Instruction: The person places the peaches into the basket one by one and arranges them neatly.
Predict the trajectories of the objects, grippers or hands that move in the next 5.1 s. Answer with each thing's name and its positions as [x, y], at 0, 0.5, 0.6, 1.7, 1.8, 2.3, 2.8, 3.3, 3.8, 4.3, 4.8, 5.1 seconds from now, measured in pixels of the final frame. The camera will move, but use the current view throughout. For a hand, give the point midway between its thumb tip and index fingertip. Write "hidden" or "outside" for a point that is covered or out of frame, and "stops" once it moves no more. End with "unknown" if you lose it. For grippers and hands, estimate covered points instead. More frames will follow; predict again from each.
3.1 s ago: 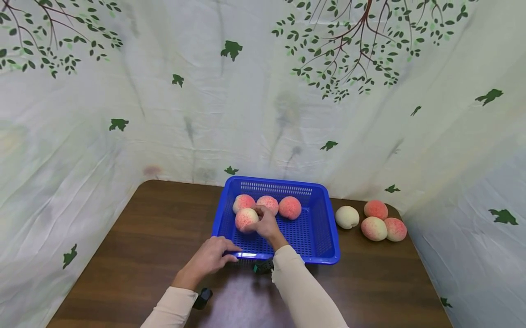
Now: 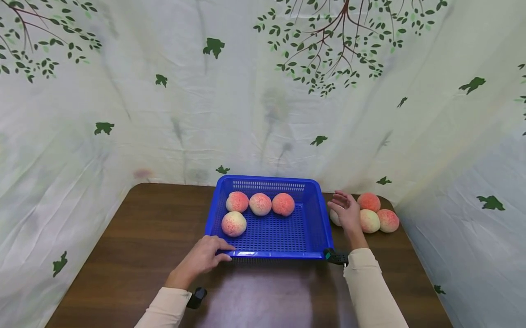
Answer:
pale cream peach: [337, 216] [337, 216] [337, 216] [338, 215] [338, 214] [347, 205] [338, 200] [314, 202] [294, 206] [277, 211] [264, 219] [260, 223]
right hand: [324, 196] [336, 202] [336, 203] [330, 212] [331, 210] [341, 200] [332, 196] [307, 198] [285, 202] [268, 207] [257, 215] [253, 219]

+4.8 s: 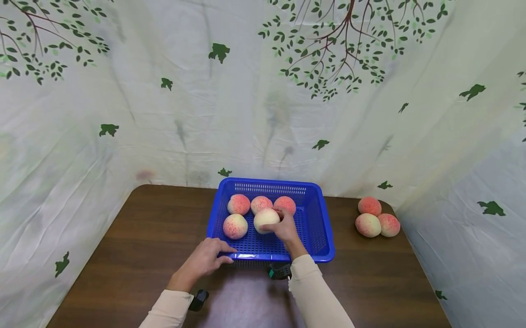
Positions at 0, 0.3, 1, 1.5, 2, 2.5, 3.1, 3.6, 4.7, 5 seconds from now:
right hand: [259, 217] [255, 221] [253, 224] [254, 222] [275, 210] [299, 206] [331, 205] [364, 211] [356, 223] [357, 223]

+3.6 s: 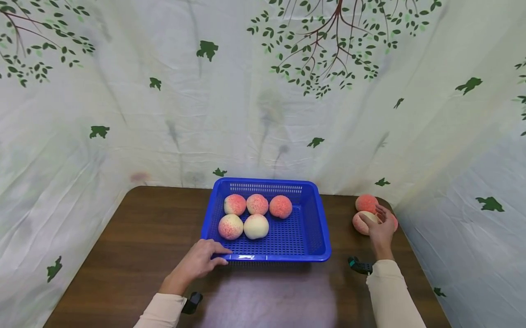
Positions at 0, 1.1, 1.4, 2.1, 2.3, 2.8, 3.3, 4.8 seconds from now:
pink and cream peach: [365, 222] [361, 224] [359, 224] [354, 216] [349, 214] [327, 211] [300, 214] [281, 228]
right hand: [361, 209] [353, 222] [354, 221] [349, 210] [344, 208] [319, 206] [291, 210] [274, 228]

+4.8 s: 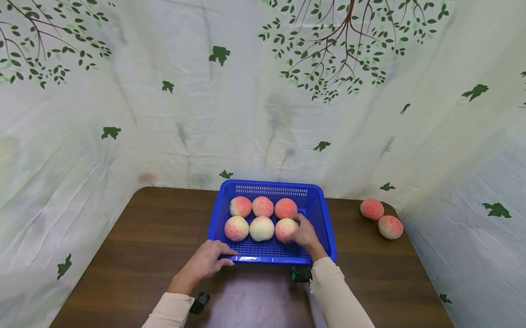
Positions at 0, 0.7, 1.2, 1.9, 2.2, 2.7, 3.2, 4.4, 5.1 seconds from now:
right hand: [280, 230] [280, 230] [283, 225] [318, 207] [341, 206] [377, 209] [383, 218] [390, 227] [388, 223]

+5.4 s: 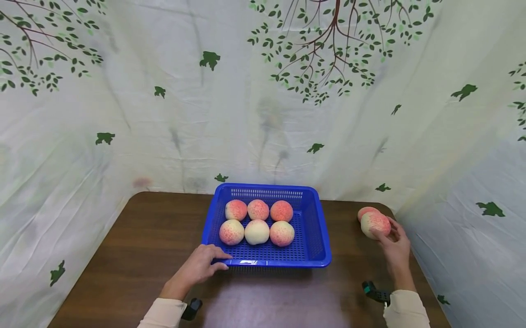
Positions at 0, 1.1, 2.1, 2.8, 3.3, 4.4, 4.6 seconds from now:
pink speckled peach: [376, 225] [299, 228] [262, 245] [260, 248] stops
right hand: [372, 222] [294, 224] [256, 242] [253, 246] [254, 247] [305, 219] [326, 214]

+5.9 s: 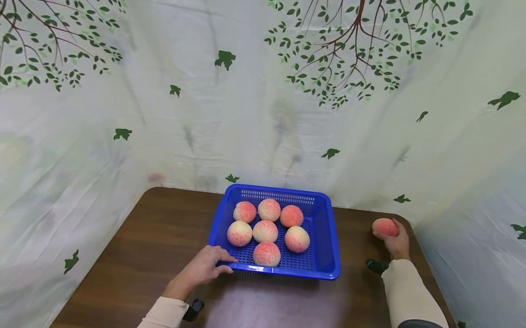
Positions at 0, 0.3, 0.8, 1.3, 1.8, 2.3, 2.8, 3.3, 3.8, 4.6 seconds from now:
reddish pink peach: [385, 229] [385, 229] [381, 232] [372, 231] [360, 231] [337, 239] [313, 249] [304, 253] stops
right hand: [378, 226] [381, 227] [378, 229] [370, 226] [358, 228] [334, 235] [307, 244] [297, 249] [294, 253] [295, 255]

